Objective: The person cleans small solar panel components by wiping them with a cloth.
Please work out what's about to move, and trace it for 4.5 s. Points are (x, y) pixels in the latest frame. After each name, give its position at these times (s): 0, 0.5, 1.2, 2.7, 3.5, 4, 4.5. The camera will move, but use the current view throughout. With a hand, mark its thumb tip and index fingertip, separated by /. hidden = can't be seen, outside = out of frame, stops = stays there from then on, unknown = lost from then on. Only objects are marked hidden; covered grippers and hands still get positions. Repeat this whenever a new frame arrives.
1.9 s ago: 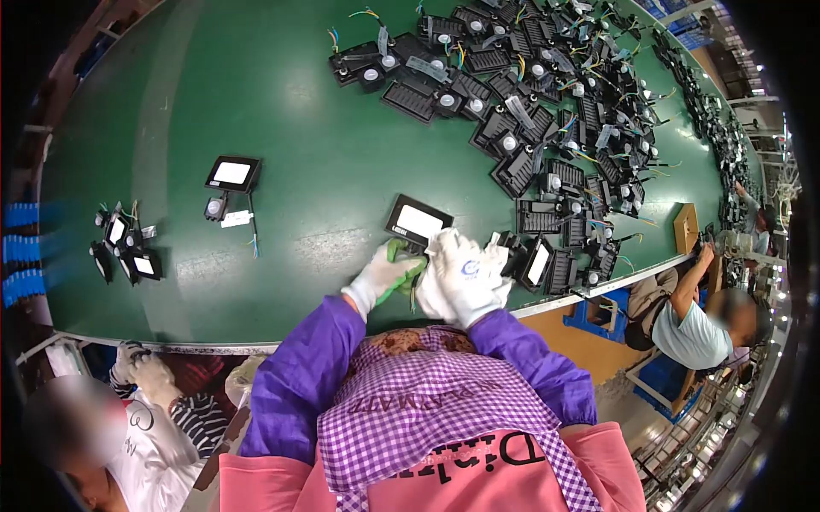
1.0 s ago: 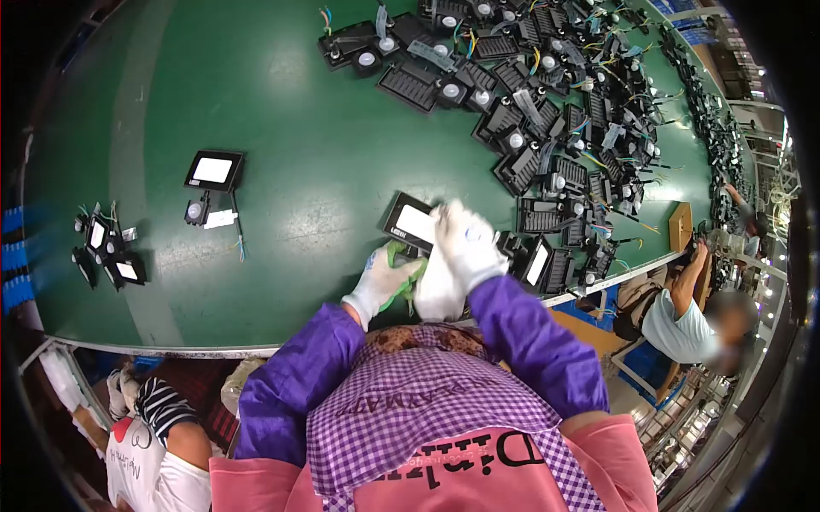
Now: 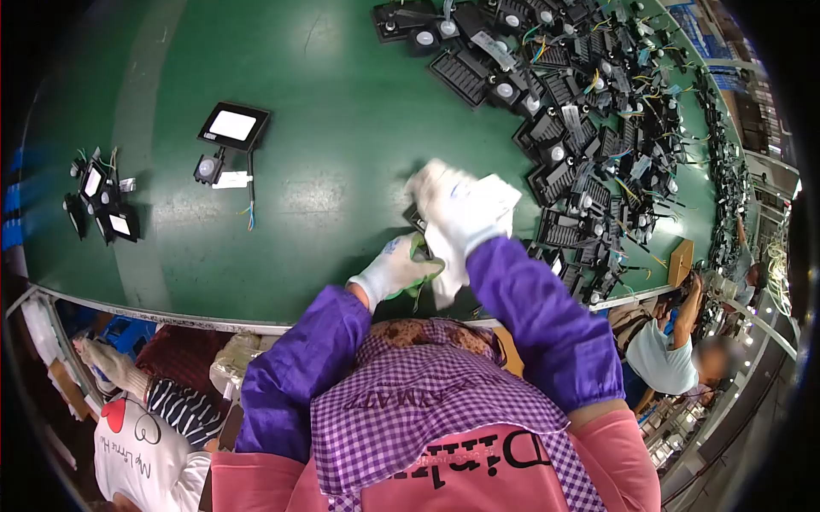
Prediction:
white wiping cloth: (455, 243) (468, 224) (478, 240) (459, 260) (479, 264) (475, 289) (480, 293)
black panel light with sensor: (423, 220) (437, 221) (434, 233) (433, 252) (436, 267) (421, 239) (277, 171)
left hand: (442, 268)/(432, 257) (442, 268)/(439, 248) (445, 263)/(437, 245) (420, 276)/(414, 258) (417, 275)/(418, 252) (395, 259)/(389, 234) (440, 62)/(416, 29)
right hand: (432, 196)/(438, 185) (471, 152)/(486, 150) (436, 206)/(440, 200) (450, 219)/(458, 216) (443, 241)/(450, 231) (469, 262)/(474, 253) (474, 274)/(484, 265)

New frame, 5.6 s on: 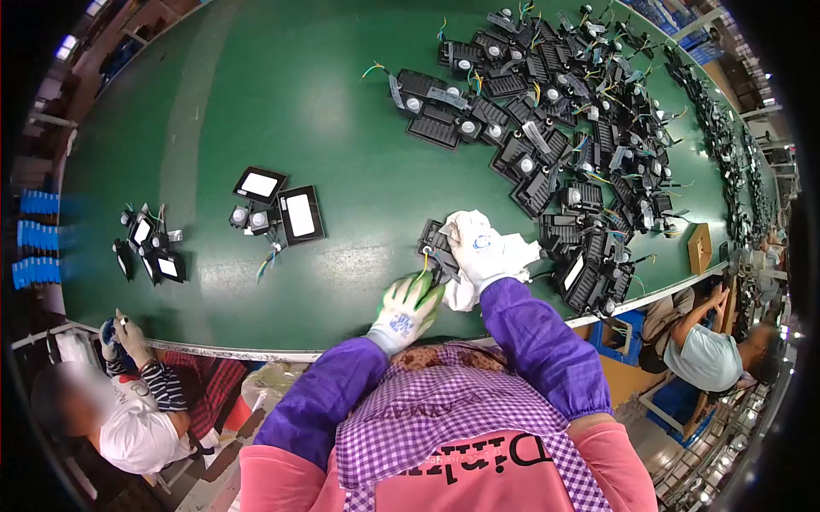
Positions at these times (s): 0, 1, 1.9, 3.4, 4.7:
white wiping cloth: (480, 260) (497, 267) (467, 269) (457, 258) (454, 264)
black panel light with sensor: (439, 246) (419, 234) (436, 247) (429, 245) (427, 252)
left hand: (433, 315)/(440, 287) (392, 241)/(367, 227) (435, 289)/(430, 264) (441, 285)/(430, 270) (420, 283)/(420, 267)
right hand: (453, 234)/(455, 226) (503, 244)/(522, 228) (448, 227)/(453, 223) (427, 247)/(438, 219) (422, 214)/(434, 213)

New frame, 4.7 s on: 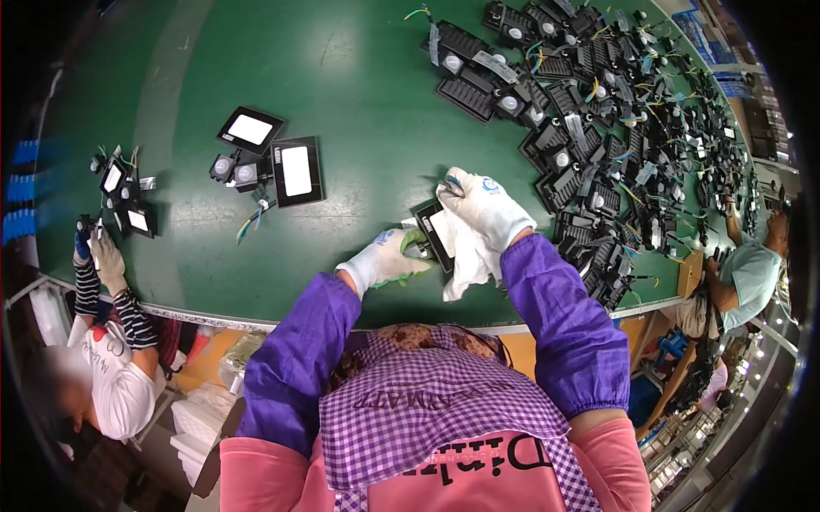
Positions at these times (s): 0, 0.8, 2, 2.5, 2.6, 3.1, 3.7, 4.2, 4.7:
white wiping cloth: (469, 252) (471, 260) (462, 265) (475, 309) (482, 307) (469, 280) (468, 291) (472, 289) (478, 297)
black panel light with sensor: (439, 233) (443, 235) (442, 232) (452, 237) (452, 237) (447, 234) (328, 168) stops
black panel light with sensor: (527, 95) (527, 95) (527, 95) (527, 95) (527, 95) (527, 95) (527, 95) (523, 94) (474, 127)
black panel light with sensor: (468, 93) (468, 93) (468, 93) (468, 93) (468, 93) (468, 93) (468, 93) (468, 93) (411, 142)
black panel light with sensor: hidden hidden hidden (542, 141) (542, 141) (542, 141) (542, 141) (542, 141) (513, 159)
left hand: (428, 268)/(428, 247) (429, 267)/(429, 249) (430, 264)/(428, 243) (431, 264)/(429, 242) (430, 268)/(428, 245) (433, 267)/(430, 246) (481, 113)/(476, 86) (512, 142)/(514, 102) (473, 193)/(472, 166)
right hand: (443, 191)/(454, 191) (442, 212)/(439, 199) (443, 211)/(450, 202) (489, 281)/(494, 274) (502, 276)/(508, 270) (468, 241)/(475, 233) (470, 276)/(481, 257) (471, 276)/(480, 256) (503, 266)/(509, 260)

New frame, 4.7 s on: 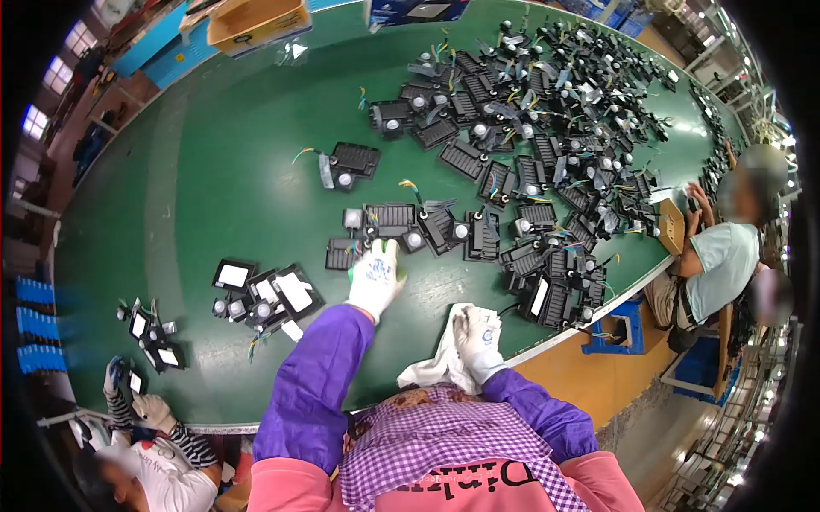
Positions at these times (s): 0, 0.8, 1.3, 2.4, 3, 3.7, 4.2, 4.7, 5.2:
white wiping cloth: (446, 352) (460, 279) (464, 294) (482, 324) (471, 306) (428, 305) (442, 324) (456, 355) (445, 330)
black panel light with sensor: (389, 219) (432, 290) (422, 295) (419, 321) (430, 321) (420, 315) (422, 312) (437, 318) (426, 317)
black panel light with sensor: (345, 252) (349, 310) stops
black panel light with sensor: (436, 228) (446, 199) stops
left hand: (402, 272)/(392, 252) (418, 342)/(423, 320) (424, 362)/(428, 334) (390, 340)/(374, 318) (416, 339)/(410, 328) (426, 349)/(419, 338) stops
right hand: (457, 318)/(463, 311) (459, 243)/(461, 239) (428, 285)/(426, 274) (453, 326)/(455, 307) (471, 283)/(471, 276) (416, 299)/(421, 293) (402, 317)/(404, 301) (440, 350)/(439, 333) (426, 293)/(429, 287)

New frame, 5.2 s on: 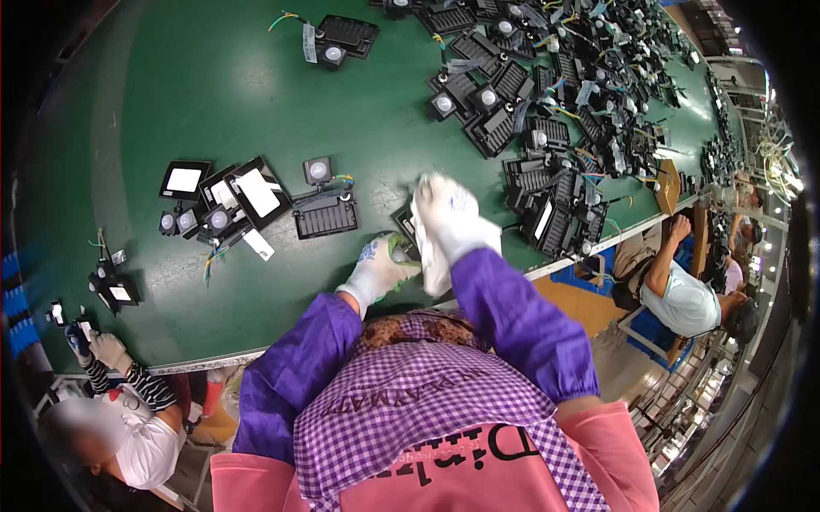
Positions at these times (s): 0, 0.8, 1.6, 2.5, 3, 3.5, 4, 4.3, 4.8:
white wiping cloth: (442, 243) (446, 229) (454, 271) (451, 259) (437, 232) (454, 215) (470, 260) (469, 262) (462, 255)
black panel light with sensor: (416, 225) (425, 227) (426, 229) (413, 221) (410, 221) (414, 240) (420, 242) (427, 250) (415, 242)
left hand: (419, 271)/(411, 252) (416, 268)/(409, 249) (419, 268)/(410, 251) (423, 263)/(411, 253) (420, 264)/(409, 256) (404, 273)/(403, 257) (410, 279)/(408, 258) (418, 269)/(416, 239) (413, 272)/(391, 231)
right hand: (423, 197)/(426, 190) (442, 170)/(447, 176) (451, 236)/(455, 228) (423, 209)/(430, 210) (416, 177)/(423, 177) (451, 152)/(450, 158) (447, 211)/(443, 209) (451, 220)/(444, 215) (473, 206)/(474, 215)

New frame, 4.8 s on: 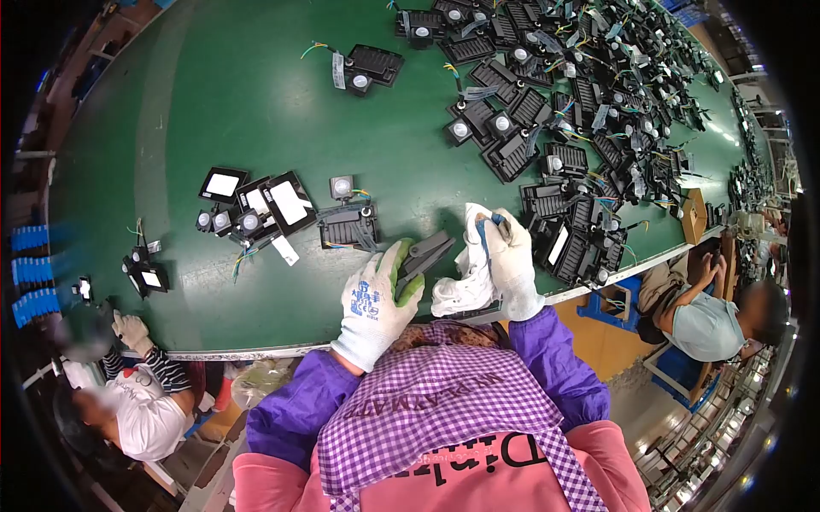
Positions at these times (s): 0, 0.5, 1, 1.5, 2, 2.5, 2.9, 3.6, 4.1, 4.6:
white wiping cloth: (468, 271) (459, 284) (462, 284) (484, 264) (459, 267) (460, 269) (461, 267) (465, 263) (459, 249) (443, 235)
black panel light with sensor: (423, 256) (309, 297) (288, 283) stops
black panel light with sensor: (347, 227) (347, 227) (359, 226) (426, 216) (429, 219) (427, 217) (425, 226) (429, 224) (426, 228) (419, 224)
left hand: (418, 283)/(400, 244) (299, 297)/(290, 290) (376, 191)/(349, 171) (411, 264)/(389, 227) (420, 282)/(413, 239) (425, 263)/(404, 256) (433, 271)/(424, 257) (431, 270)/(426, 254) (431, 270)/(423, 253) (430, 268)/(419, 252)
right hand: (480, 225)/(481, 234) (463, 231)/(467, 225) (468, 240)/(471, 241) (510, 223)/(504, 227) (455, 215)/(462, 213) (447, 221)/(453, 212) (448, 213)/(456, 211) (453, 208)/(460, 207) (437, 194)/(444, 192) (407, 228)/(414, 218)

